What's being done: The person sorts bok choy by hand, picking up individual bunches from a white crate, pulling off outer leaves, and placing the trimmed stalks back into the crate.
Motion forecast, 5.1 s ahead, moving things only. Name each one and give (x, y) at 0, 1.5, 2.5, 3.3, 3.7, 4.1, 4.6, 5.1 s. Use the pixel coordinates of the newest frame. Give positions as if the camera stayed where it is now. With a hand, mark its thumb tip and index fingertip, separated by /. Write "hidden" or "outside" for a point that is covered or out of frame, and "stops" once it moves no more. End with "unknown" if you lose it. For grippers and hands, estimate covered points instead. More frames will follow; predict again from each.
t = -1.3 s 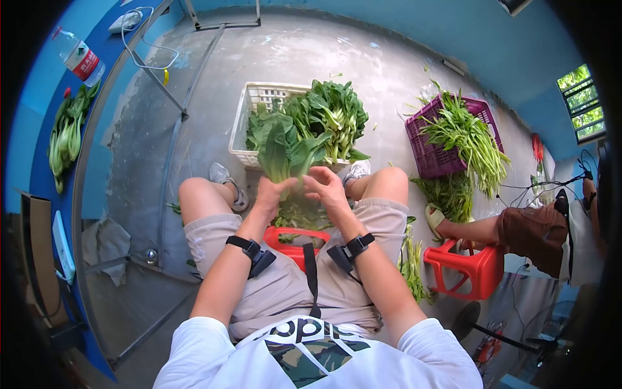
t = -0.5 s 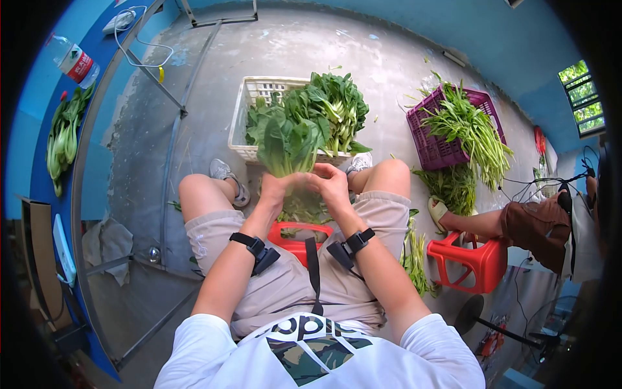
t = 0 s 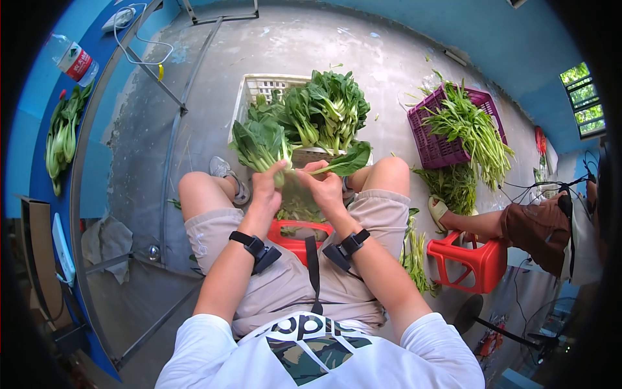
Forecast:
bok choy bunch: (262, 149) (221, 148) (271, 145) (276, 143) (278, 143) (283, 149) (258, 151) (275, 145)
bundle of loose bok choy leaves: (342, 162) (315, 144) (319, 150) (315, 151) (319, 153) (313, 158) (340, 159) (317, 158)
left hand: (282, 162)/(280, 158) (246, 150)/(245, 147) (295, 170)/(291, 161) (298, 169)/(293, 158) (298, 173)/(296, 160) (302, 178)/(299, 165) (283, 165)/(279, 160) (297, 171)/(294, 161)
right hand: (299, 174)/(306, 172) (315, 164)/(314, 162) (300, 175)/(307, 175) (301, 170)/(305, 173) (308, 166)/(309, 171) (299, 178)/(308, 177) (329, 161)/(328, 160) (298, 180)/(305, 176)

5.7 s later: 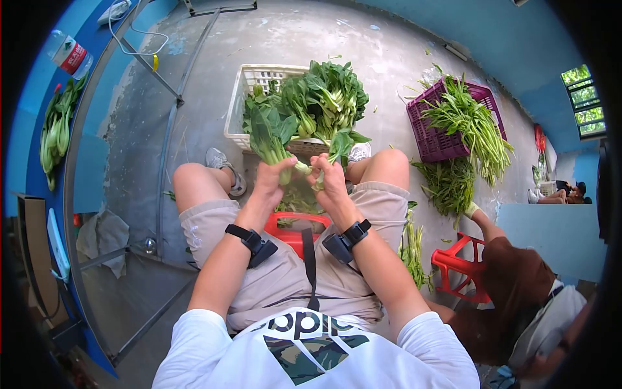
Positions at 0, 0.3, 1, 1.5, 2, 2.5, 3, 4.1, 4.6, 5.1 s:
bok choy bunch: (271, 139) (271, 135) (182, 121) (288, 139) (271, 133) (282, 139) (275, 134) (278, 139) (279, 134) (271, 131)
bundle of loose bok choy leaves: (336, 153) (329, 148) (320, 147) (328, 150) (333, 148) (319, 142) stops
left hand: (294, 160)/(290, 150) (294, 157)/(292, 154) (213, 142)/(211, 136) (305, 170)/(308, 153) (292, 158)/(289, 147) (300, 167)/(295, 154) (297, 165)/(294, 155) (280, 147)/(294, 150) (296, 162)/(296, 147) (290, 159)/(288, 144)
right hand: (314, 159)/(319, 157) (311, 161)/(313, 156) (310, 165)/(312, 159) (311, 161)/(312, 157) (321, 156)/(322, 151) (300, 161)/(304, 162) (300, 162)/(303, 163) (304, 163)/(305, 161) (301, 160)/(304, 162) (297, 167)/(301, 157)

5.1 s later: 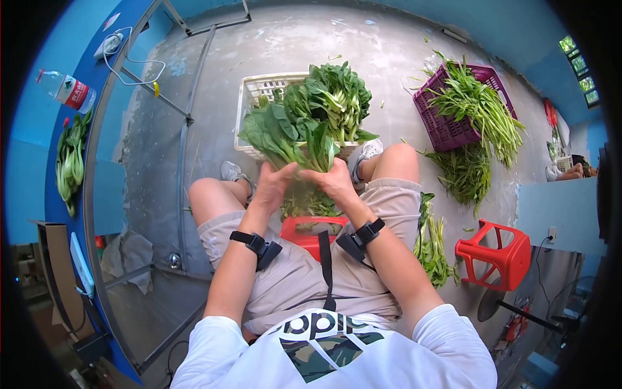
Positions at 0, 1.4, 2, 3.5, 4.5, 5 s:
bok choy bunch: (273, 140) (273, 139) (288, 142) (271, 137) (279, 142) (266, 135)
bundle of loose bok choy leaves: (321, 149) (348, 135) (329, 150) (335, 137) (337, 144) (341, 138)
left hand: (295, 166)/(292, 151) (291, 160)/(288, 150) (307, 171)/(299, 155) (293, 161)/(292, 151) (302, 164)/(295, 155) (278, 157)/(271, 149)
right hand: (302, 172)/(305, 162) (320, 152)/(330, 158) (308, 165)/(312, 168) (313, 156)/(322, 166) (316, 157)/(316, 160) (328, 155)/(327, 152)

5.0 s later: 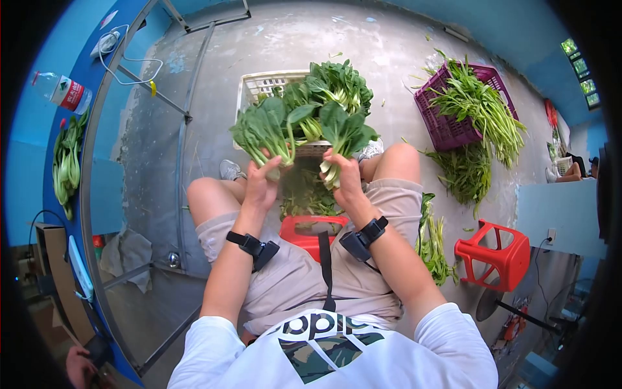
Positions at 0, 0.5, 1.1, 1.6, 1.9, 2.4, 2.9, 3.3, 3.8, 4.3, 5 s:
bok choy bunch: (265, 136) (284, 142) (252, 136) (277, 139) (285, 144) (287, 145) (283, 144) (260, 148) (280, 144) (287, 147) (254, 148)
bundle of loose bok choy leaves: (342, 139) (327, 145) (354, 143) (332, 139) (336, 140) (331, 141) (321, 142) (322, 138) (335, 143) (327, 142) (363, 147)
left hand: (278, 159)/(271, 150) (304, 169)/(299, 155) (274, 152)/(263, 142) (302, 168)/(293, 155) (295, 168)/(299, 153) (296, 168)/(304, 156) (292, 161)/(296, 154) (269, 151)/(271, 146) (293, 162)/(294, 156) (298, 163)/(302, 159) (268, 148)/(268, 146)
right hand: (329, 156)/(328, 153) (307, 164)/(309, 165) (332, 149)/(330, 153) (307, 162)/(311, 162) (313, 160)/(315, 160) (312, 161)/(312, 162) (304, 169)/(307, 167) (311, 166)/(314, 162) (313, 160)/(317, 161) (304, 169)/(308, 168) (339, 152)/(343, 148)

